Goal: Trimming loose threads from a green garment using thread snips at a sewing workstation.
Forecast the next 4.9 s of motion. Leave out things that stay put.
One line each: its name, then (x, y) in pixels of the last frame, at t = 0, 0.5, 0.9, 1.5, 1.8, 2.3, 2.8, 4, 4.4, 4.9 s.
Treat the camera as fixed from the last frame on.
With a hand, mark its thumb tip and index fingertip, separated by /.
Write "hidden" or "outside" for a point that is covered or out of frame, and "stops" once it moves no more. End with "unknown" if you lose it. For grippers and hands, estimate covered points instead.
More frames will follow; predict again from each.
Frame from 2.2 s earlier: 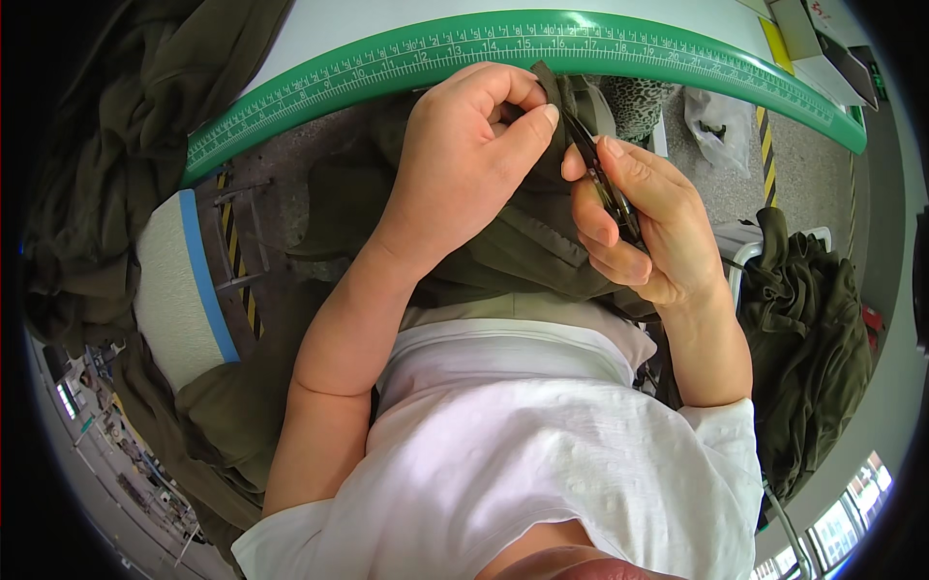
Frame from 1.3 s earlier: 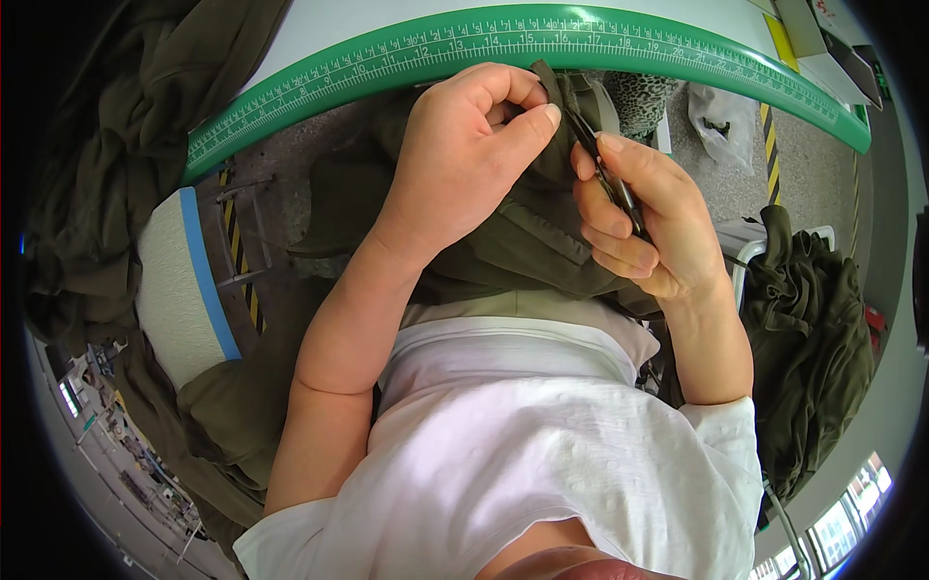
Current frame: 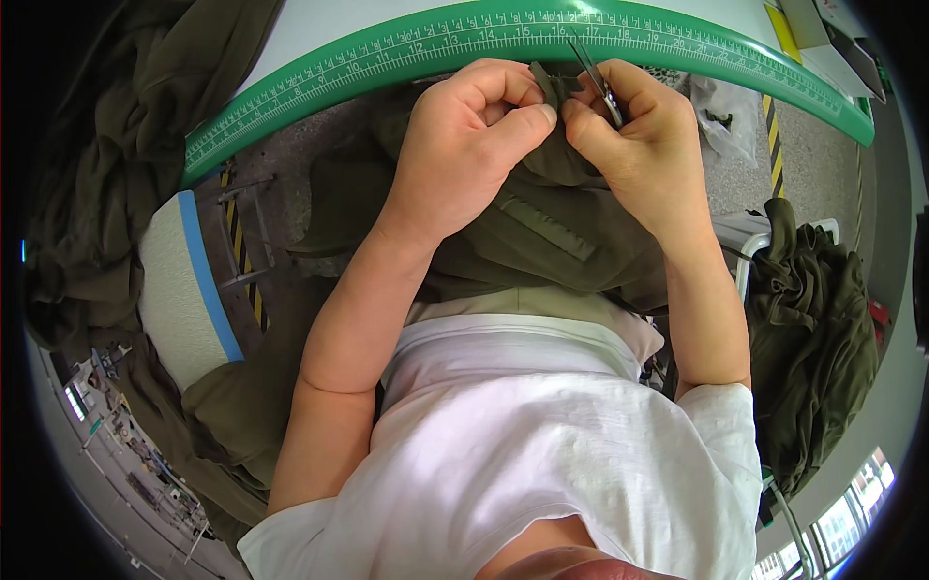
black metal thread snips: (608, 99) (604, 97) (604, 98) (609, 169) (609, 170) (606, 171) (599, 169) (606, 112) stops
left hand: (543, 116)/(531, 125) (539, 108)/(522, 109) (539, 104)/(535, 113) (539, 98)/(538, 111) (539, 104)/(537, 116) (541, 109)/(536, 124) (541, 112)/(533, 127) (536, 124)/(527, 131) stops
right hand: (568, 112)/(578, 109) (560, 110)/(566, 109) (558, 113)/(564, 109) (616, 126)/(575, 161) (614, 132)/(584, 172) (610, 136)/(583, 175) (603, 133)/(579, 173) (567, 118)/(577, 116) (567, 119)/(575, 116) (561, 124)/(562, 114)

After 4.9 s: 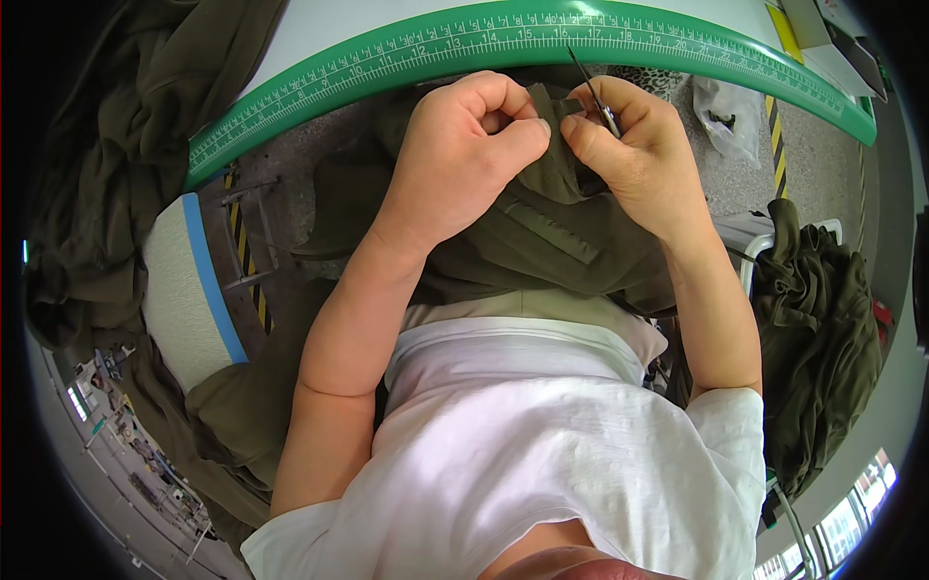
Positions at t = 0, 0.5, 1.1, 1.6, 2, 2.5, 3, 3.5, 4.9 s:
black metal thread snips: (608, 116) (632, 141) (588, 154) (555, 229) (564, 217) (598, 180) (571, 192) stops
olive green garment: (540, 225) (539, 224) (535, 222) (522, 207) (522, 208) (525, 216) (518, 224) stops
left hand: (537, 129)/(530, 133) (534, 113)/(524, 124) (520, 139)/(523, 100) (496, 175)/(490, 127) (504, 169)/(505, 132) (507, 161)/(509, 127) (508, 160)/(510, 122) (512, 161)/(514, 122) (517, 160)/(523, 122)
right hand: (563, 128)/(564, 117) (565, 147)/(587, 119) (560, 166)/(566, 129) (553, 195)/(546, 169) (558, 190)/(544, 164) (559, 179)/(554, 158) (550, 187)/(527, 192) (545, 184)/(525, 192) (555, 180)/(531, 190)

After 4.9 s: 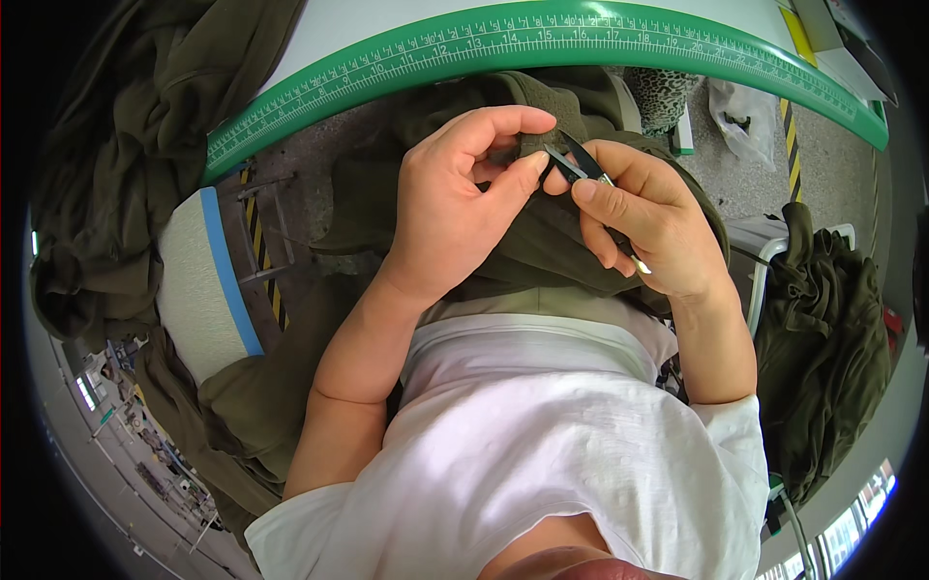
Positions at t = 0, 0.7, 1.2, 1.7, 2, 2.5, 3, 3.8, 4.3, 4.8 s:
black metal thread snips: (597, 188) (599, 184) (596, 179) (638, 152) (617, 146) (606, 142) (641, 116) (636, 112) (642, 102) (629, 84)
olive green garment: (543, 229) (543, 228) (541, 228) (552, 222) (557, 226) (563, 232) (558, 223) stops
left hand: (539, 160)/(545, 122) (544, 157)/(549, 119) (542, 157)/(551, 119) (547, 158)/(548, 120) (547, 159)/(554, 119) (557, 159)/(569, 121) (552, 144)/(549, 102) (539, 98)/(526, 54) (564, 109)/(557, 115) (562, 110)/(550, 118)
right hand: (577, 181)/(553, 189) (572, 186)/(556, 191) (571, 182)/(557, 187) (599, 165)/(599, 152) (572, 167)/(588, 152) (574, 150)/(584, 148) (628, 125)/(637, 107) (581, 131)/(584, 93) (583, 109)/(592, 94) (582, 104)/(581, 96)

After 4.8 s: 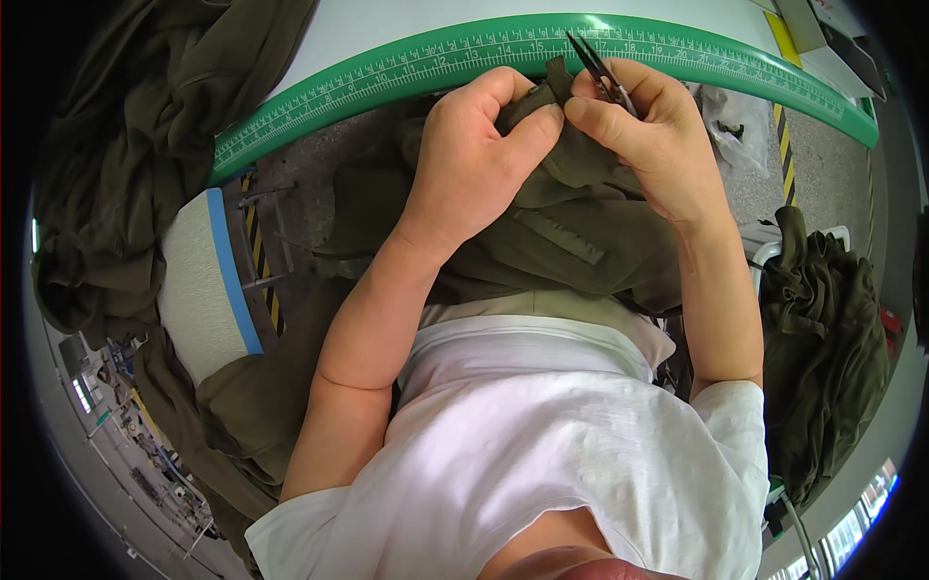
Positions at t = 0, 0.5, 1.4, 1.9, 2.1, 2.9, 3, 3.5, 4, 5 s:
black metal thread snips: (613, 90) (602, 84) (599, 87) (644, 117) (625, 166) (614, 130) (609, 110) (603, 100) (606, 150) (603, 151)
left hand: (552, 116)/(541, 124) (547, 105)/(542, 113) (537, 105)/(548, 110) (542, 108)/(547, 112) (540, 107)/(545, 114) (537, 122)/(539, 117) (539, 116)/(537, 98) (550, 136)/(557, 103) (547, 138)/(552, 99) (541, 146)/(549, 101)
right hand: (569, 110)/(569, 102) (576, 86)/(577, 104) (567, 93)/(572, 106) (598, 125)/(615, 95) (582, 162)/(583, 116) (564, 117)/(576, 107) (563, 113)/(570, 108) (571, 109)/(565, 121) (597, 157)/(617, 147) (594, 159)/(616, 161)

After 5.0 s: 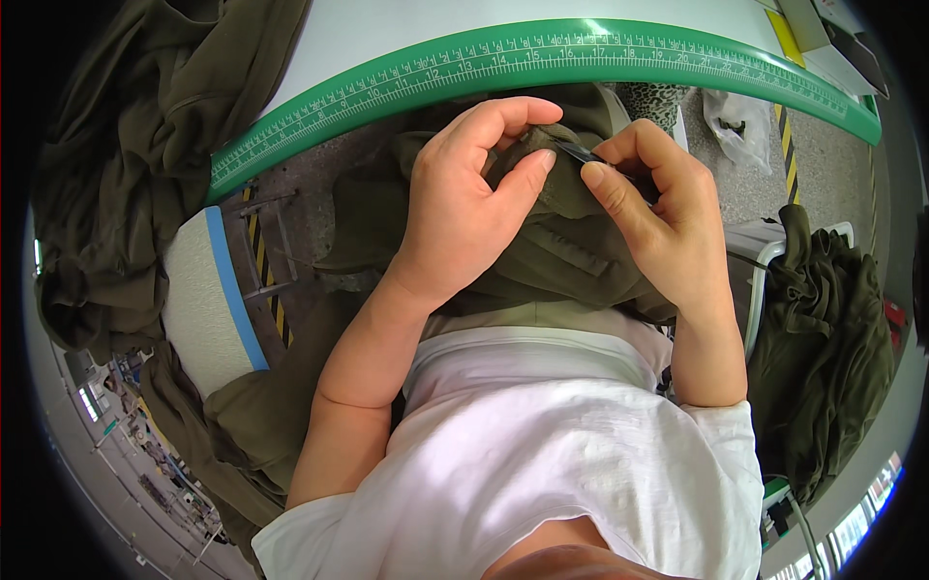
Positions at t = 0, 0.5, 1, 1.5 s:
black metal thread snips: (602, 164) (605, 167) (605, 169) (631, 149)
right hand: (593, 172)/(616, 173) (593, 172)/(615, 173) (588, 177)/(616, 172) (596, 148)/(615, 135)

